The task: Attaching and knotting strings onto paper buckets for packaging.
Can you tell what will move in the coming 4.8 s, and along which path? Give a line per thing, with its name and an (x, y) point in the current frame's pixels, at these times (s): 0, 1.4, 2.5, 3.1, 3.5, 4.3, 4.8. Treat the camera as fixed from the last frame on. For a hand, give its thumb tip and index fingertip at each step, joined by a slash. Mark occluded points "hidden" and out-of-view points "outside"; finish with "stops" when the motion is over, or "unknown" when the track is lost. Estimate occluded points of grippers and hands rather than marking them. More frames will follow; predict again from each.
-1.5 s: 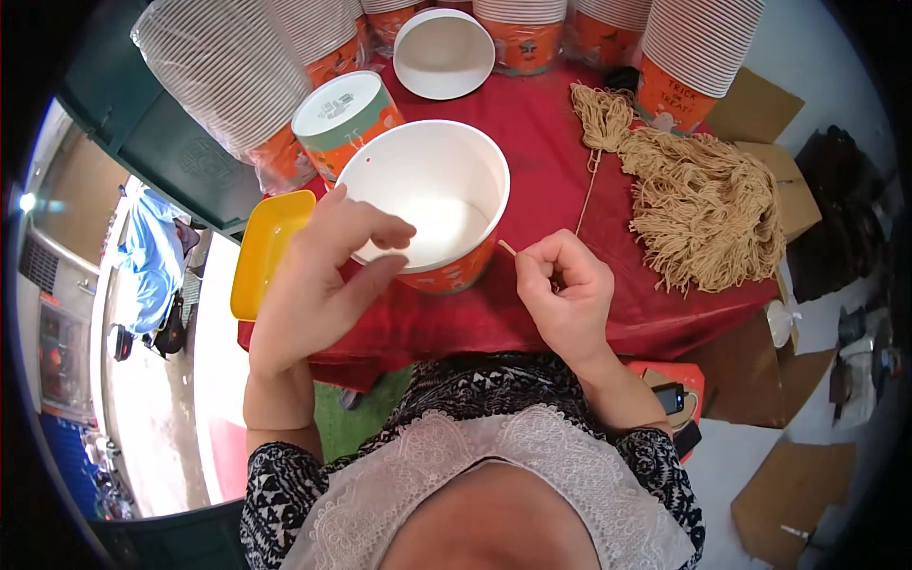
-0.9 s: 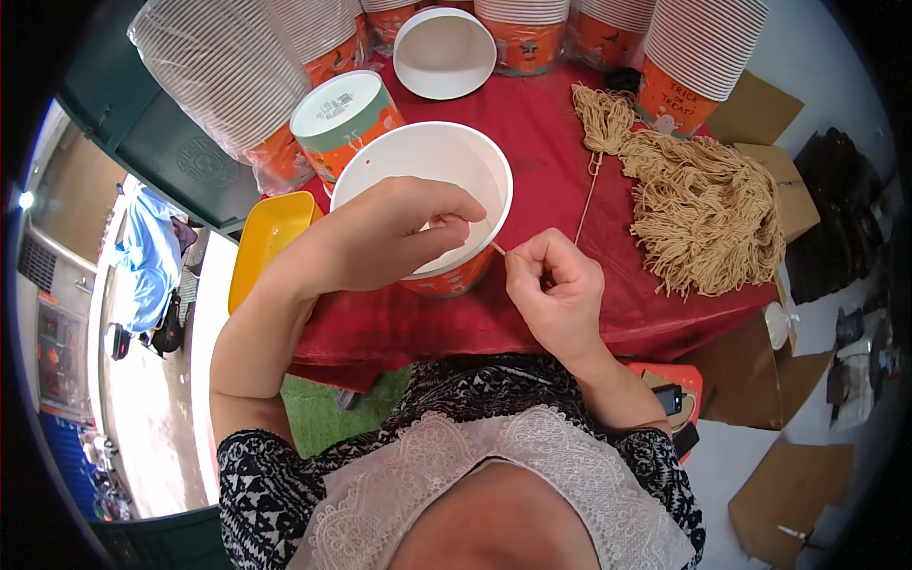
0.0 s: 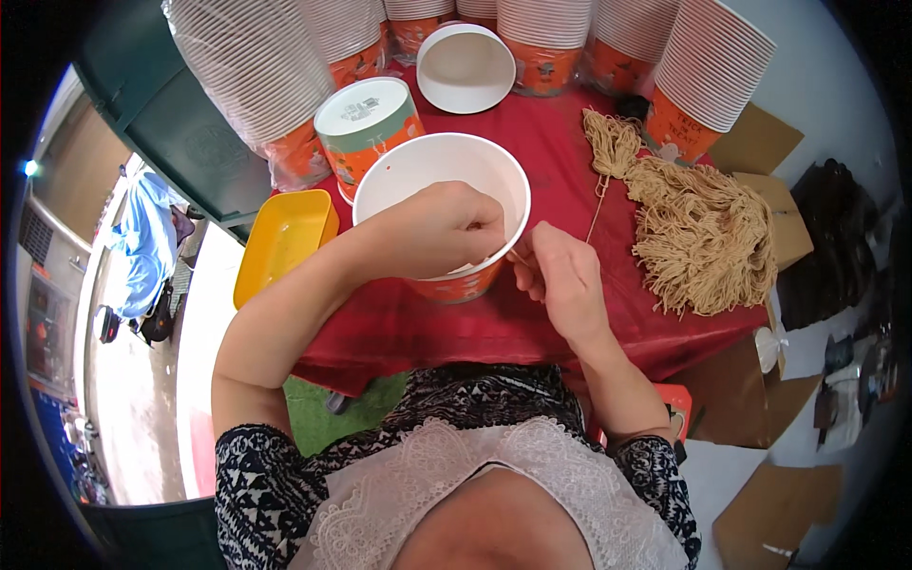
piece of tan twine: (586, 242) (569, 214) (578, 241) (588, 228) (574, 221) (541, 192) (536, 210)
left hand: (491, 244)/(483, 254) (526, 218)/(517, 232) (507, 211)/(496, 230) (521, 249)/(523, 244) (515, 236)/(513, 234) (527, 228)/(522, 221) (529, 233)/(521, 227)
right hand: (536, 230)/(521, 260) (536, 221)/(532, 256) (517, 254)/(508, 267) (542, 235)/(541, 248) (527, 209)/(522, 218) (552, 222)/(543, 195) (540, 219)/(541, 210)

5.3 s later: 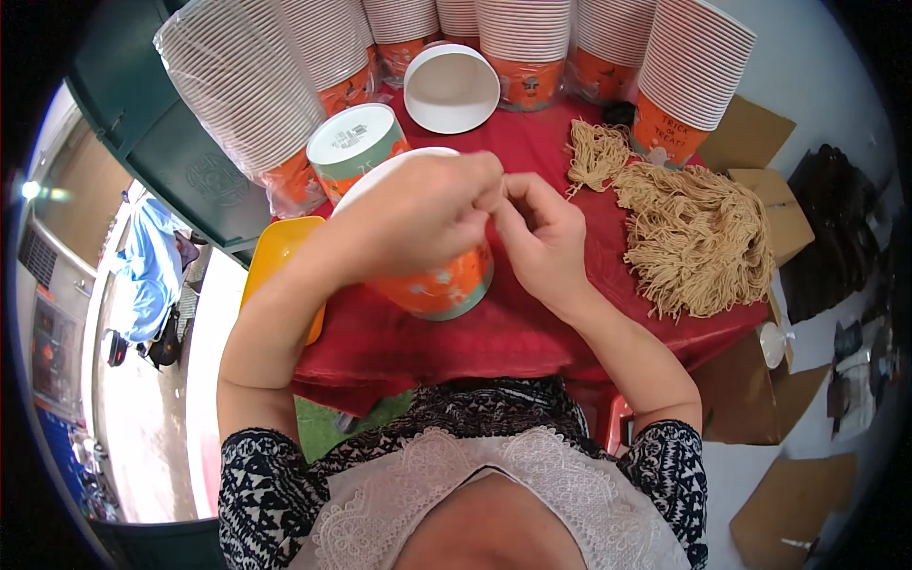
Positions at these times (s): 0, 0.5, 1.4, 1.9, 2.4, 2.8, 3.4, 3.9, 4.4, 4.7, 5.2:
orange paper bucket: (418, 235) (419, 243) (469, 195) (470, 192) (465, 197) (464, 200) (464, 198) (463, 198) (463, 200) (474, 187) (476, 186)
piece of tan twine: hidden hidden (544, 287) (499, 345) (507, 321) (506, 314) (505, 312) (508, 314) (507, 311) stops
left hand: (476, 214)/(471, 206) (526, 277)/(528, 268) (502, 249)/(502, 245) (507, 259)/(505, 253) (503, 258)/(500, 254) (503, 261)/(500, 256) (501, 255)/(496, 254) (500, 257)/(496, 253) (506, 252)/(505, 243) (509, 236)/(514, 225) (501, 238)/(500, 230)
right hand: (492, 203)/(491, 197) (505, 205)/(525, 232) (542, 226)/(532, 228) (570, 418)/(566, 402) (529, 235)/(522, 228) (520, 249)/(516, 246) (522, 256)/(519, 266) (517, 245)/(515, 246) (523, 231)/(520, 223) (529, 225)/(525, 216) (526, 223)/(519, 216)

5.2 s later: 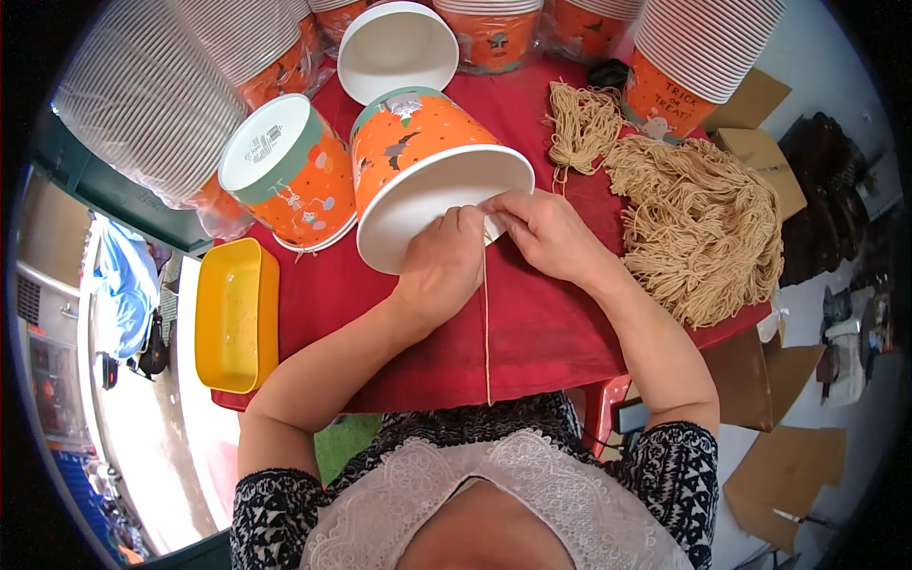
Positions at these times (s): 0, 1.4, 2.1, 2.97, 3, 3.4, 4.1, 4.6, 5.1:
piece of tan twine: (486, 322) (494, 318) (498, 316) (499, 315) (499, 314) (512, 309) (522, 310) stops
left hand: (471, 238)/(469, 229) (481, 233)/(475, 237) (491, 239)/(487, 232) (489, 236)/(485, 231) (488, 236)/(485, 231) (485, 232)/(481, 229) (472, 216)/(477, 218) (469, 232)/(466, 228) (476, 239)/(471, 242)
right hand: (501, 220)/(492, 211) (516, 244)/(514, 240) (509, 237)/(512, 237) (511, 223)/(509, 224) (510, 222)/(507, 222) (508, 227)/(503, 214) (491, 229)/(496, 220) stops

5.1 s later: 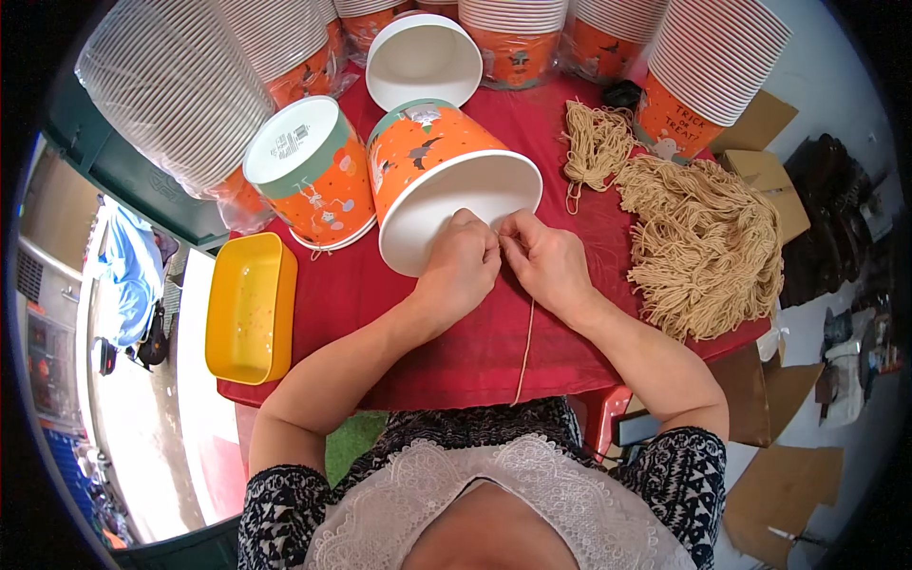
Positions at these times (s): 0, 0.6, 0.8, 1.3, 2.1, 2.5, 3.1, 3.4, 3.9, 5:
orange paper bucket: (449, 182) (448, 183) (451, 182) (453, 179) (452, 179) (444, 184) (444, 183) (447, 181) (448, 237) (434, 191)
piece of tan twine: (530, 319) (530, 320) (531, 320) (535, 313) (534, 314) (548, 310) (554, 301) (547, 298) (564, 315) (521, 251)
left hand: (492, 248)/(486, 250) (483, 239)/(480, 244) (485, 241)/(481, 246) (487, 244)/(479, 247) (488, 242)/(485, 245) (482, 242)/(479, 249) (485, 241)/(476, 247) (492, 251)/(485, 251) (426, 276)/(392, 186) (370, 207)/(377, 204)
right hand: (505, 238)/(510, 230) (503, 247)/(505, 244) (503, 245)/(504, 239) (511, 240)/(505, 243) (509, 239)/(506, 244) (529, 252)/(527, 253) (528, 250)/(530, 253) (518, 224)/(520, 235) (542, 205)/(553, 210) (664, 385)/(597, 354)

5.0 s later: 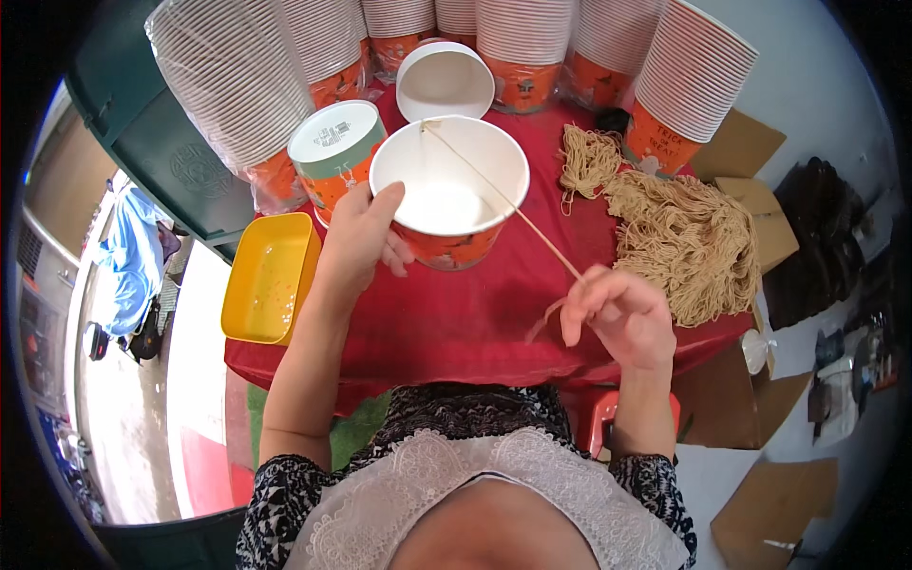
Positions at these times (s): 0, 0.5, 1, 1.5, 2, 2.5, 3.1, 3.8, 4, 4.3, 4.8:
orange paper bucket: (449, 190) (446, 191) (446, 191) (446, 191) (446, 191) (446, 191) (443, 190) (455, 192) (468, 159) (474, 179) (481, 185)
piece of tan twine: (523, 217) (504, 206) (495, 200) (485, 197) (482, 197) (477, 196) (478, 193) (461, 192) (475, 168) (486, 187) (489, 207)
left hand: (399, 192)/(401, 195) (495, 301)/(489, 258) (497, 296)/(491, 305) (482, 291)/(468, 290) (436, 186)/(422, 189) (451, 202)/(443, 206) (466, 220)/(485, 222) (478, 260)/(473, 259) (484, 242)/(481, 238) stops
right hand: (643, 322)/(585, 304) (636, 255)/(575, 238) (567, 253)/(555, 240) (514, 293)/(510, 286) (521, 248)/(525, 246) (494, 256)/(508, 263) (488, 236)/(499, 242) (526, 259)/(529, 250) (527, 232)/(529, 223) (520, 235)/(524, 232) (519, 244)/(520, 237)

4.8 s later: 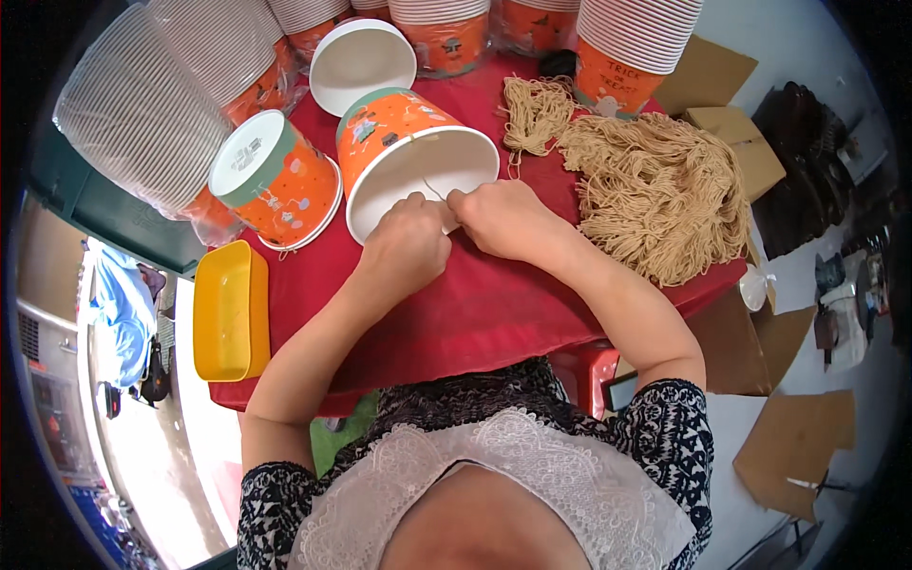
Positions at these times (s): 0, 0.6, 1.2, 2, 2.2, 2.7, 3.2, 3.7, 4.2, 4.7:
orange paper bucket: (415, 165) (394, 169) (388, 173) (386, 172) (386, 172) (389, 171) (383, 173) (397, 168) stops
piece of tan twine: (430, 187) (398, 189) (393, 192) (408, 221) (408, 220) (410, 215) (408, 219) (416, 206) (414, 211) (410, 211)
left hand: (436, 230)/(429, 227) (434, 216)/(428, 225) (438, 223)/(442, 214) (441, 225)/(437, 227) (441, 225)/(436, 227) (438, 217)/(432, 223) (437, 231)/(434, 224) (439, 221)/(441, 213) (433, 223)/(430, 217) (434, 226)/(429, 218)
right hand: (471, 220)/(470, 211) (461, 223)/(458, 212) (427, 242)/(402, 219) (460, 209)/(454, 196) (453, 218)/(450, 208) (450, 218)/(455, 216) (451, 215)/(452, 209) stops

